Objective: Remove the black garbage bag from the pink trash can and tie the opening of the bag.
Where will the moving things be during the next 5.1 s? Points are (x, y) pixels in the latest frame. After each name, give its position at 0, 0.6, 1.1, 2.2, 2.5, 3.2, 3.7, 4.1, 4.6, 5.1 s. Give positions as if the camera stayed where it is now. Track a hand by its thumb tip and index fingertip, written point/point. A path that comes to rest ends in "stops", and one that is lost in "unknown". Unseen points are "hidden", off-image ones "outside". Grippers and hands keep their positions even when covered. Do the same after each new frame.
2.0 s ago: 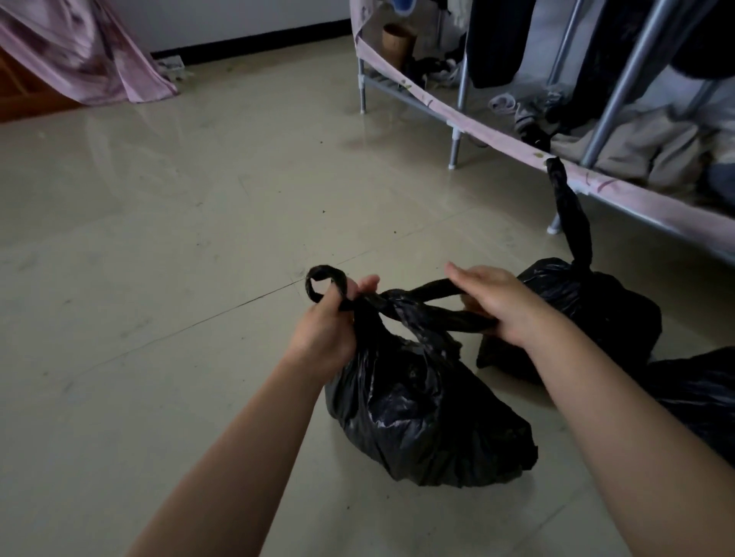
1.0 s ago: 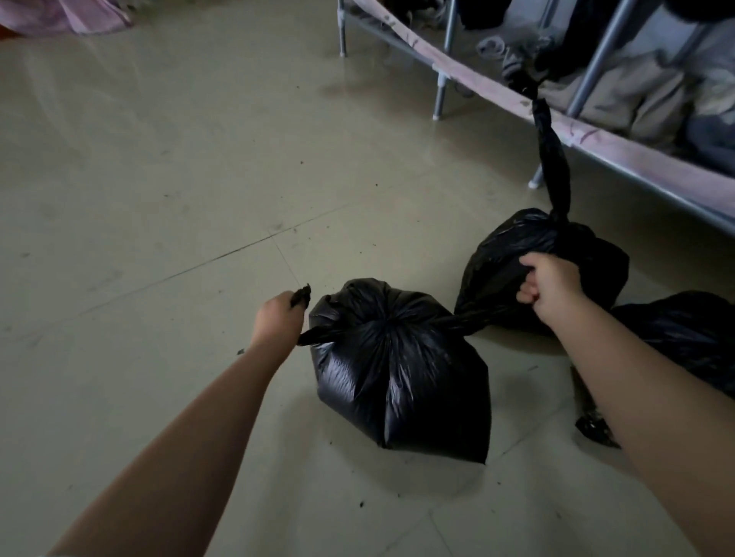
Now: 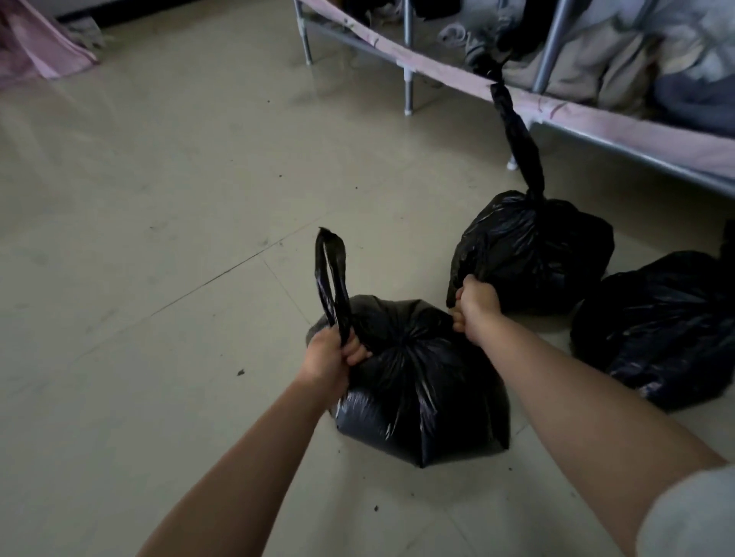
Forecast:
black garbage bag: (416, 381) (418, 373) (405, 403) (426, 389) (439, 382) (385, 336) (420, 391) (396, 412) (394, 419) (401, 426)
left hand: (351, 327)/(346, 342) (375, 295)/(387, 312) (381, 331)/(383, 340) (362, 301)/(371, 303) (369, 315)/(388, 310) (367, 344)/(345, 329) (354, 339)/(342, 331) (332, 326)/(335, 314) (358, 345)/(359, 337) (377, 352)/(377, 347)
right hand: (470, 277)/(461, 292) (446, 247)/(426, 271) (420, 278)/(426, 301) (429, 288)/(427, 305) (392, 290)/(406, 307) (433, 329)/(443, 345) (397, 327)/(377, 320) (387, 341)/(382, 341) (394, 368)/(392, 367) (396, 331)/(392, 335)

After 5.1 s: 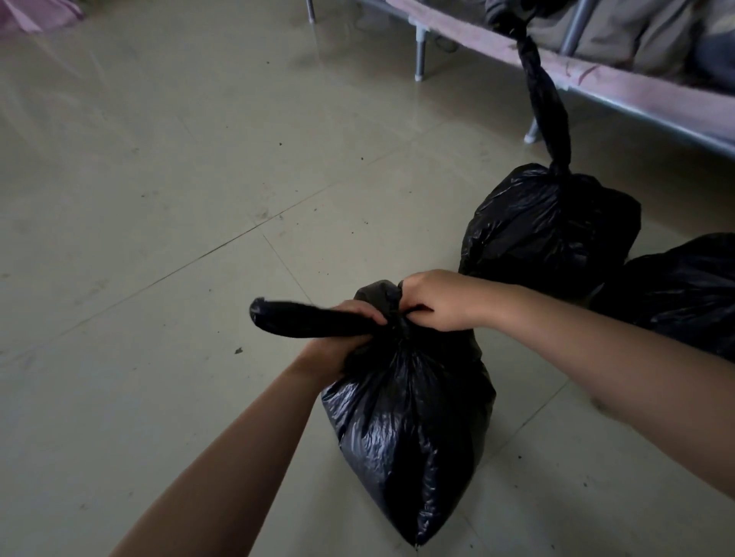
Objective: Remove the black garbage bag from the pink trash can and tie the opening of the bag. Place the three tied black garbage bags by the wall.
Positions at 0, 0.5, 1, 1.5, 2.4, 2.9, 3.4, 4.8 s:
black garbage bag: (410, 413) (405, 413) (413, 412) (470, 377) (514, 313) (501, 324) (535, 310) hidden
black garbage bag: (551, 232) (551, 232) (551, 232) (551, 232) (535, 225) (535, 220) (548, 189) hidden
black garbage bag: (678, 296) (678, 296) (678, 296) (678, 296) (662, 306) (654, 288) (689, 268) hidden
left hand: (385, 334)/(386, 329) (313, 292)/(312, 331) (358, 270)/(353, 294) (537, 200)/(541, 211) (497, 131)/(481, 143) (462, 139)/(456, 149) (555, 102)/(524, 140) unknown
right hand: (407, 312)/(401, 316) (477, 385)/(465, 380) (456, 361)/(453, 353) (619, 200)/(618, 211) (524, 103)/(545, 78) (546, 111)/(559, 113) (605, 99)/(595, 105) unknown

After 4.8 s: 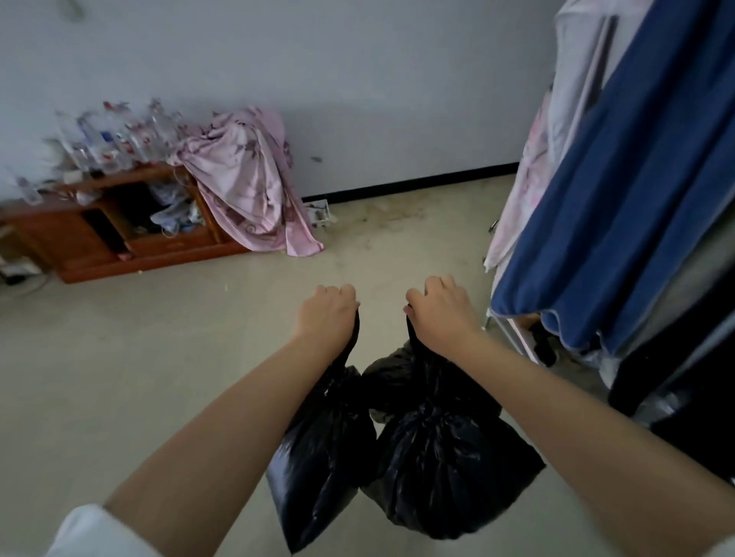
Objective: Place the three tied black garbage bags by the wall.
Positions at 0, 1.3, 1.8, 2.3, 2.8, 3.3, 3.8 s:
black garbage bag: (322, 454) (421, 129) (447, 108) (488, 104) (504, 113) (506, 134) (504, 145)
black garbage bag: (396, 379) (443, 124) (471, 105) (508, 101) (518, 114) (515, 135) (516, 144)
black garbage bag: (450, 462) (456, 127) (476, 113) (515, 109) (523, 127) (520, 147) (524, 159)
left hand: (352, 298)/(337, 298) (429, 92)/(426, 95) (463, 86)/(462, 86) (491, 92)/(489, 94) (500, 109)/(499, 113) (502, 131)/(500, 135) (507, 145)/(503, 147)
right hand: (407, 300)/(414, 297) (451, 90)/(453, 92) (481, 81)/(483, 85) (516, 84)/(517, 87) (526, 107)/(527, 110) (520, 131)/(520, 134) (532, 142)/(532, 144)

